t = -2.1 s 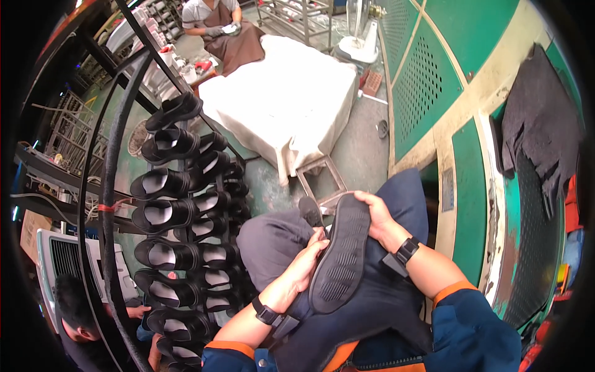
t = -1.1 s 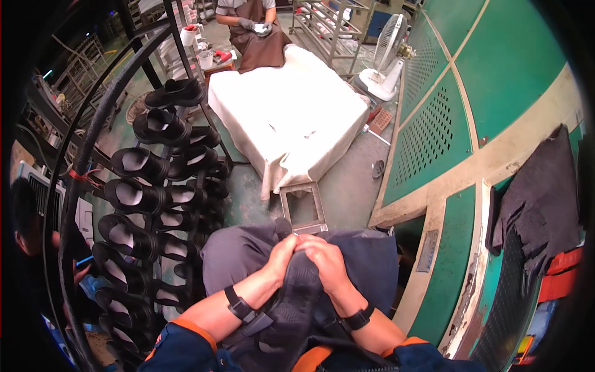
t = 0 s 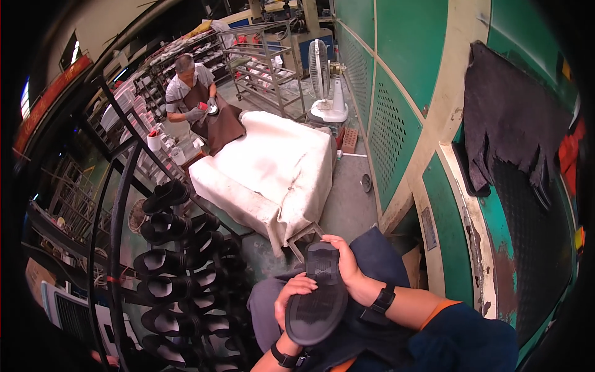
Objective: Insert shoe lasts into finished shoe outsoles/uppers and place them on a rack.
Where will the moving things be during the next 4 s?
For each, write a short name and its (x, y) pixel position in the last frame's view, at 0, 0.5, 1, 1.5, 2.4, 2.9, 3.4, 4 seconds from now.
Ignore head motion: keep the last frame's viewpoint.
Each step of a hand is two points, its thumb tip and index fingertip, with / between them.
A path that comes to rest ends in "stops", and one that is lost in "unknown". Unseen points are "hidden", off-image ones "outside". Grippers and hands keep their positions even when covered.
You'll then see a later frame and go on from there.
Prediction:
black slip-on shoe: (317, 294) (318, 313) (269, 310) (232, 325) outside hidden hidden hidden
olive green shoe last: hidden hidden (306, 270) (229, 163) (269, 193) stops
left hand: (276, 306)/(309, 294) (291, 317)/(302, 304) (268, 350)/(264, 305) (243, 365)/(214, 315) outside unknown
right hand: (334, 240)/(323, 236) (329, 237)/(318, 236) (325, 249)/(311, 263) (276, 200)/(276, 191) (309, 266)/(283, 243) (311, 254)/(291, 255) (269, 211)/(239, 209) (561, 155)/(556, 153)

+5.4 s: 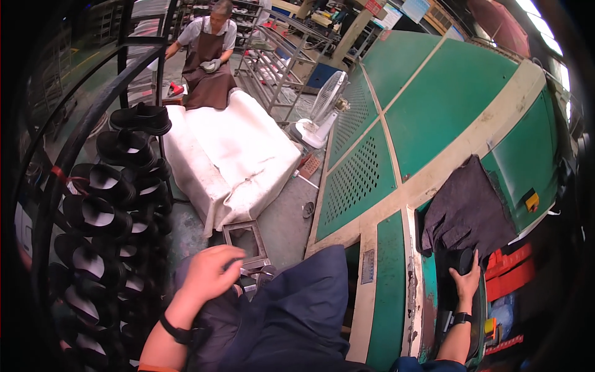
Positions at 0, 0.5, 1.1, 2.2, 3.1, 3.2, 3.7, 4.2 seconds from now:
black slip-on shoe: (462, 260) (410, 274) (265, 309) (262, 305) (257, 313) (258, 313) (266, 316) (274, 283)
left hand: (239, 265)/(242, 256) (364, 318)/(368, 256) (249, 304)/(251, 293) (248, 266)/(255, 270) (252, 261)/(264, 265) (253, 262)/(264, 265) (252, 265)/(268, 267) (247, 271)/(271, 259)
right hand: (455, 273)/(480, 251) (474, 247)/(451, 227) (288, 262)/(278, 263) (282, 258)/(270, 262) (259, 267)/(250, 268) (260, 268)/(251, 268) (264, 274)/(256, 272) (291, 230)/(271, 235)

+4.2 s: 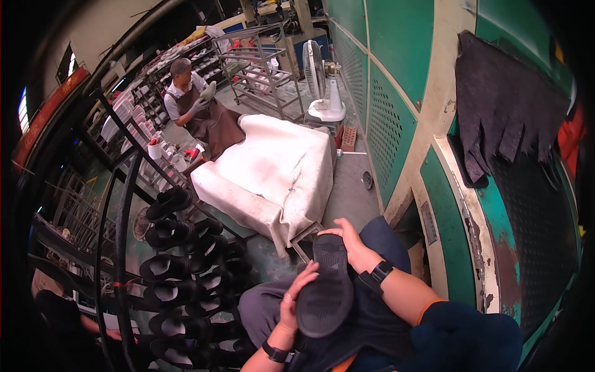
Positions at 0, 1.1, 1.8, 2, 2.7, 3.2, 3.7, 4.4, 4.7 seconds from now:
black slip-on shoe: (325, 286) (318, 292) (319, 295) (318, 308) (344, 297) (227, 294) (231, 336) (280, 294) (282, 292)
olive green shoe last: hidden hidden hidden hidden hidden (323, 240) (271, 159) (264, 185) (264, 185)
left hand: (285, 289)/(312, 266) (286, 304)/(309, 289) (283, 306)/(310, 293) (281, 330)/(312, 305) (314, 329)/(312, 299) (230, 343)/(244, 296) outside/(223, 335) (321, 335)/(308, 319) (323, 324)/(318, 313)
right hand: (333, 223)/(317, 237) (336, 238)/(329, 242) (339, 237)/(332, 242) (336, 237)/(328, 242) (339, 238)/(329, 240) (343, 268)/(323, 286) (281, 207)/(274, 212) (312, 281)/(289, 273) (309, 285)/(289, 270)

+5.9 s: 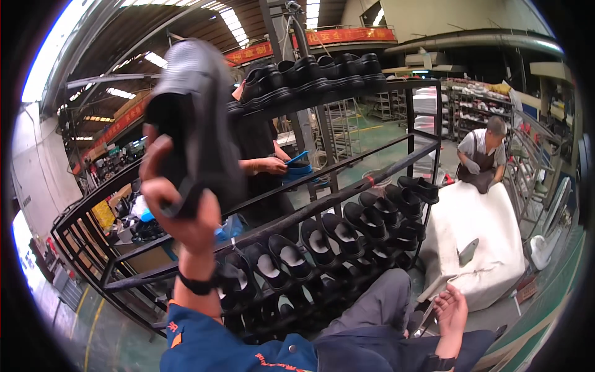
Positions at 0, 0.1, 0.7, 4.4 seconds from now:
black slip-on shoe: (193, 130) (165, 119) (147, 141) hidden
left hand: (215, 194)/(186, 199) (172, 158)/(152, 160) (173, 162)/(172, 143) (401, 177)/(397, 162)

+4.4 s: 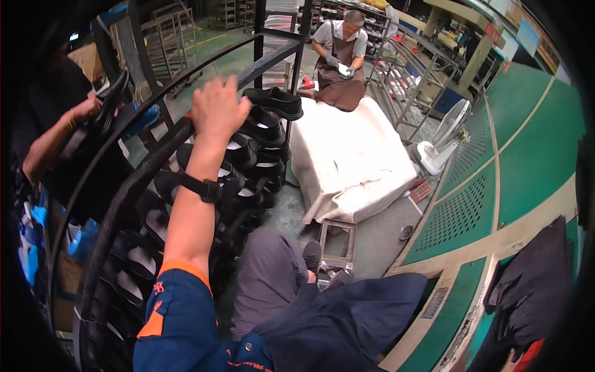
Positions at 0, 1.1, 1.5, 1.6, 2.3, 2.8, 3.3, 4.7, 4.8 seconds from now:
black slip-on shoe: hidden (335, 302) (325, 298) (327, 296) (321, 299) (312, 298) (312, 304) (321, 303) (320, 302)
left hand: (246, 97)/(238, 76) (328, 287)/(341, 294) (342, 249)/(340, 245) (342, 251)/(341, 252) (345, 258)/(349, 267) (333, 257)/(340, 264) (333, 257)/(341, 264) (304, 287)/(328, 300) (302, 284)/(329, 298)
right hand: (510, 348)/(519, 350) (379, 266)/(370, 267) (360, 262)/(349, 260) (357, 263)/(347, 261) (347, 266)/(337, 264) (331, 263)/(328, 260) (335, 268)/(330, 263) (375, 245)/(350, 241) (378, 246)/(353, 242)

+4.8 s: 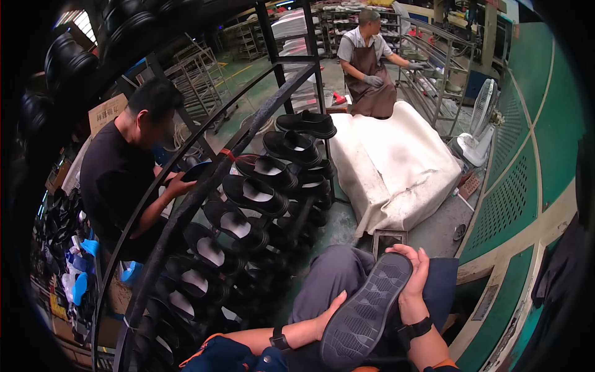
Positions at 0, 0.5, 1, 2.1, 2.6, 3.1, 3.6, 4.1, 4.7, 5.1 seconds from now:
black slip-on shoe: (366, 311) (383, 303) (320, 269) (81, 297) hidden hidden hidden hidden hidden hidden
olive green shoe last: hidden hidden (426, 139) (432, 242) (432, 242) hidden hidden hidden hidden hidden
black slip-on shoe: hidden hidden hidden hidden hidden hidden hidden hidden (492, 353) (373, 299)
left hand: (348, 294)/(376, 306) (348, 297)/(378, 302) (284, 310)/(310, 262) outside unknown
right hand: (422, 249)/(396, 248) (419, 266)/(409, 264) (437, 188)/(418, 183) outside/(214, 321) (337, 327)/(313, 303) (494, 234)/(476, 204) unknown

